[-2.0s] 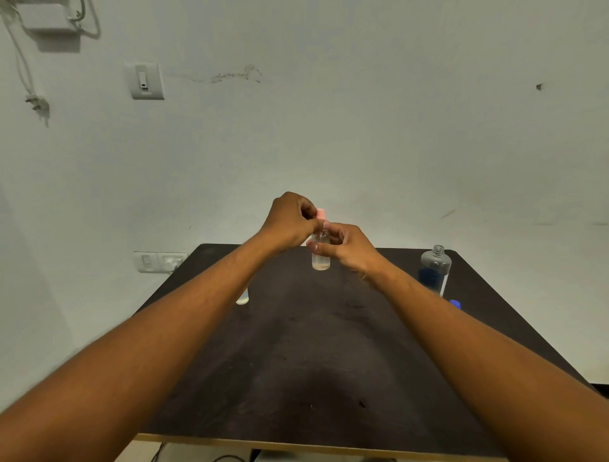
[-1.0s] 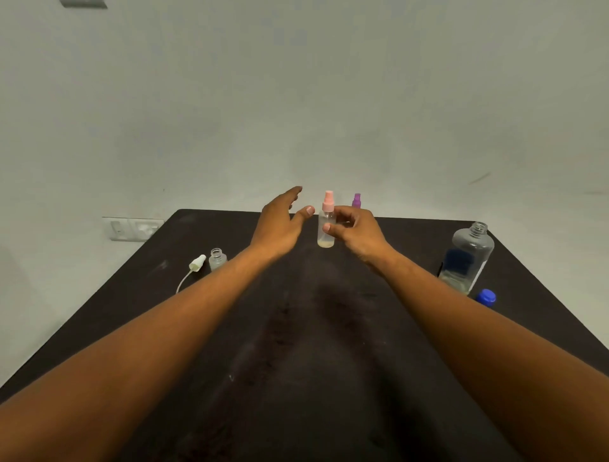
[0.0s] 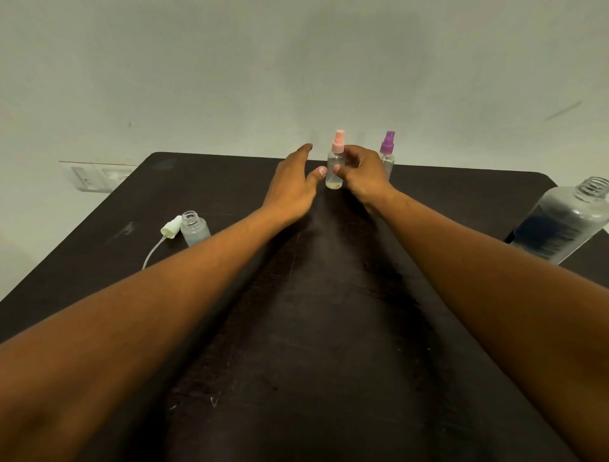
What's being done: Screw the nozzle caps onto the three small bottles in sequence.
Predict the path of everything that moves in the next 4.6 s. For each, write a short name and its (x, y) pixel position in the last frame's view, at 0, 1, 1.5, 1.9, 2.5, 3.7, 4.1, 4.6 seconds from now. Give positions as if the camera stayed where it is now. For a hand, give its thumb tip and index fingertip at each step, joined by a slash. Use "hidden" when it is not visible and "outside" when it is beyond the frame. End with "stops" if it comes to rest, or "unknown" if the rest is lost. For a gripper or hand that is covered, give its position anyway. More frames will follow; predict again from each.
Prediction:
small clear bottle: (195, 231) (195, 231) (195, 231) (195, 231) (197, 236) (269, 189) (314, 175) (332, 189)
white spray nozzle with tube: (171, 228) (171, 228) (171, 228) (171, 228) (171, 228) (209, 194) (242, 71) outside
left hand: (322, 168)/(307, 143) (282, 153)/(257, 98) (144, 177)/(112, 107) (149, 211)/(129, 166) (169, 213)/(153, 179) (215, 202)/(217, 184) (267, 90)/(243, 53) outside
right hand: (336, 169)/(338, 152) (307, 167)/(330, 125) (200, 228)/(239, 146) (187, 256)/(215, 191) (181, 254)/(193, 234) (249, 202)/(265, 186) (287, 186)/(310, 165) (301, 201)/(324, 174)

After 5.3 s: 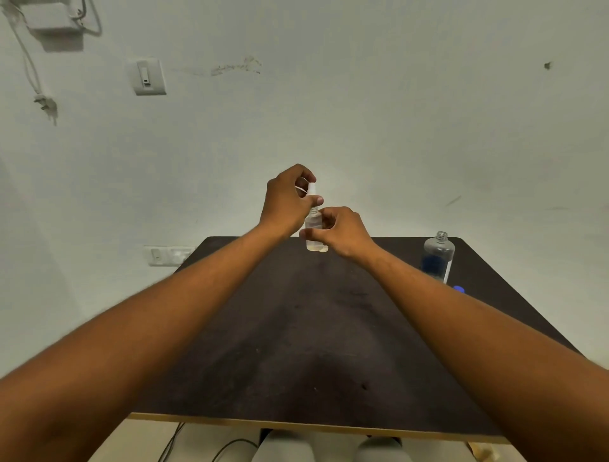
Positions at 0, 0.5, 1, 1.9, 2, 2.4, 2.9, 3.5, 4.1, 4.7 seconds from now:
small clear bottle: (314, 230) (314, 227) (313, 228) (309, 225) (308, 226) (308, 227) (308, 227) (307, 230) (304, 235) (297, 239)
white spray nozzle with tube: (312, 191) (314, 194) (310, 194) (306, 191) (306, 192) (305, 195) (306, 194) (304, 197) (301, 203) (297, 209)
left hand: (321, 199)/(313, 183) (317, 202)/(313, 186) (313, 201)/(313, 187) (316, 195)/(309, 177) (313, 199)/(306, 178) (314, 200)/(304, 179) (315, 200)/(306, 181) (312, 202)/(300, 204) (308, 208)/(300, 209) (295, 208)/(289, 205)
right hand: (301, 231)/(313, 228) (302, 229)/(311, 225) (300, 229)/(309, 225) (296, 227)/(306, 221) (296, 227)/(304, 223) (296, 227)/(304, 224) (296, 228)/(305, 223) (296, 228)/(303, 224) (293, 235)/(301, 232) (289, 240)/(293, 233)

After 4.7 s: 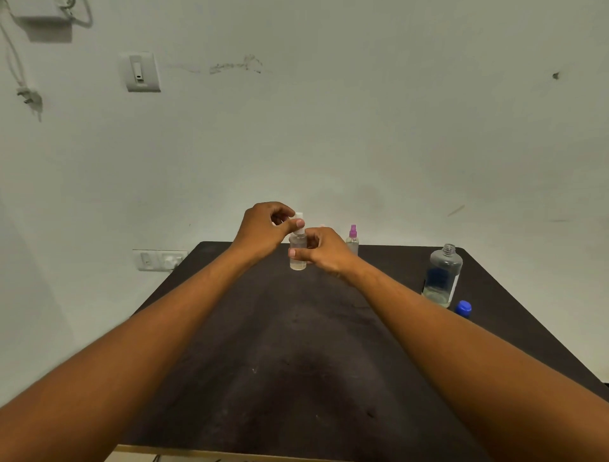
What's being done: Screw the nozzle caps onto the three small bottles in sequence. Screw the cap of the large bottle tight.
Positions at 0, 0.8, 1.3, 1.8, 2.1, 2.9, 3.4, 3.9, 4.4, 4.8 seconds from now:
small clear bottle: (298, 251) (286, 248) (282, 249) stops
white spray nozzle with tube: (299, 219) (286, 230) (283, 233) stops
large clear bottle with blue label: (442, 276) (442, 276) (442, 276) (442, 276) (442, 276) (442, 276) (442, 276) (440, 276) (429, 265) (418, 266)
blue screw cap: (463, 308) (463, 308) (463, 308) (463, 308) (463, 308) (463, 308) (463, 308) (463, 308) (464, 305) (458, 277)
left hand: (296, 218)/(290, 214) (266, 241)/(258, 231) (263, 247)/(256, 238) (264, 248)/(255, 236) (281, 236)/(271, 222) (411, 255)/(392, 233) (450, 285)/(421, 252) (458, 285)/(440, 262) (445, 273)/(427, 251) (435, 273)/(417, 250)
right hand: (289, 251)/(293, 243) (280, 250)/(288, 240) (277, 251)/(285, 241) (275, 253)/(289, 235) (294, 240)/(311, 218) (464, 242)/(483, 217) (472, 280)/(487, 258) (470, 295)/(477, 274) (452, 309)/(457, 295) (454, 279)/(454, 269)

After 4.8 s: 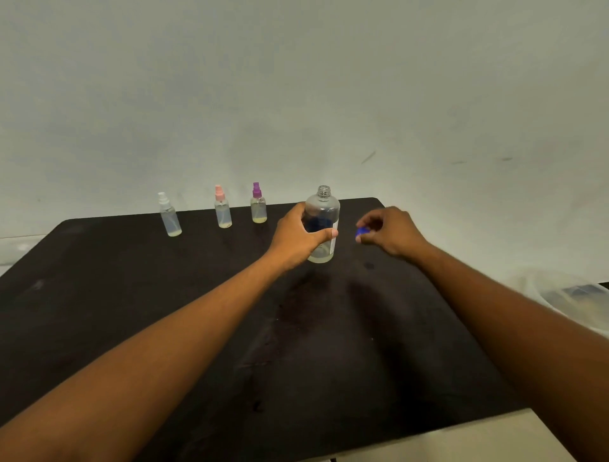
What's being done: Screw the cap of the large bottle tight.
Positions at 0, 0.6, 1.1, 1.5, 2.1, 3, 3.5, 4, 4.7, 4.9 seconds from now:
large clear bottle with blue label: (322, 225) (308, 216) (302, 215) (299, 215) (296, 217) (295, 223) (295, 223) (296, 216) (297, 199) (301, 201)
blue screw cap: (363, 231) (317, 165) (309, 172) (305, 170) (302, 172) (302, 181) (302, 179) (296, 164) (298, 148) (306, 157)
left hand: (336, 232)/(318, 206) (324, 221)/(301, 189) (318, 217)/(294, 188) (314, 217)/(292, 187) (310, 218)/(289, 189) (309, 225)/(290, 196) (311, 225)/(292, 199) (311, 217)/(288, 190) (305, 200)/(285, 178) (293, 208)/(272, 185)
right hand: (358, 235)/(359, 223) (322, 173)/(310, 156) (292, 167)/(310, 164) (284, 167)/(312, 167) (281, 174)/(303, 171) (279, 179)/(310, 181) (291, 177)/(310, 178) (280, 168)/(307, 165) (280, 178)/(295, 167) (291, 183)/(304, 169)

